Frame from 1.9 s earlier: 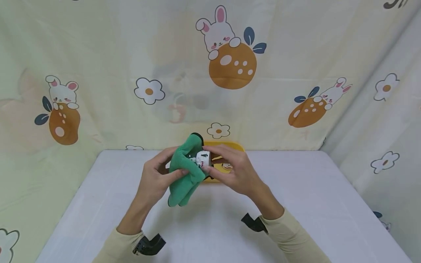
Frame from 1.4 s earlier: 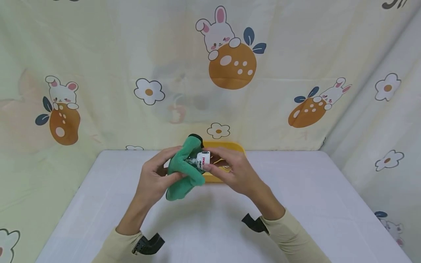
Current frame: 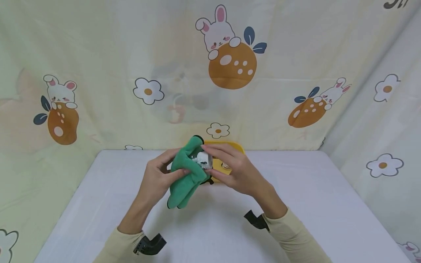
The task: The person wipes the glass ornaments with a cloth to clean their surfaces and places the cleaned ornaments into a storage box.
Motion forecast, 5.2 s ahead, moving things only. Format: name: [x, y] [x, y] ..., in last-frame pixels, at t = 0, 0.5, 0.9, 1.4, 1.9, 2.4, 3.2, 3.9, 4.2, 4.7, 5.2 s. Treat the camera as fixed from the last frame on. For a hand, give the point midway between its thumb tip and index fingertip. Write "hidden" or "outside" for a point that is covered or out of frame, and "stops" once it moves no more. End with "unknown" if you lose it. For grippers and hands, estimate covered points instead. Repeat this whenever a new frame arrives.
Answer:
green cleaning cloth: [187, 172] [192, 177] [195, 181] [187, 172] [189, 173] [188, 171] [188, 167] [188, 168] [190, 174] [189, 173] [188, 168]
right hand: [212, 161] [212, 157] [210, 153] [215, 159] [216, 161] [212, 158] [210, 156] [211, 158] [212, 161] [212, 158] [213, 157]

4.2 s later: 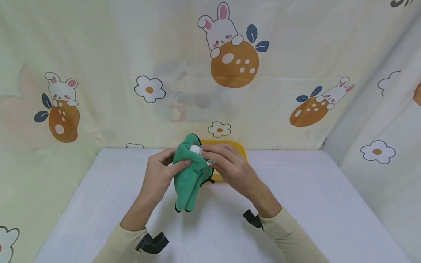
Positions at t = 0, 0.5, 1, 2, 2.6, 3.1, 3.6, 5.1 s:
right hand: [213, 160] [213, 158] [214, 156] [211, 159] [212, 158] [212, 155] [213, 152] [215, 147]

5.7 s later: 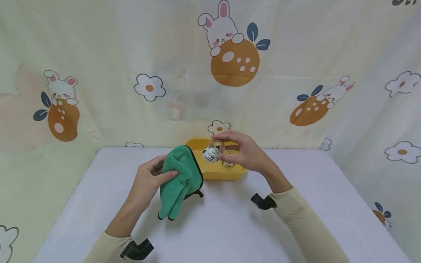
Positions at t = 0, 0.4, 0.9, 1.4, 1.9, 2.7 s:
green cleaning cloth: [180, 179] [170, 186] [160, 190] [151, 192] [145, 194] [154, 194]
glass snow globe with white base: [214, 151] [212, 153] [208, 154] [206, 157] stops
left hand: [185, 164] [176, 170] [168, 174] [159, 175] [153, 176] [163, 175]
right hand: [221, 149] [219, 152] [215, 152] [213, 154] [212, 155] [219, 152]

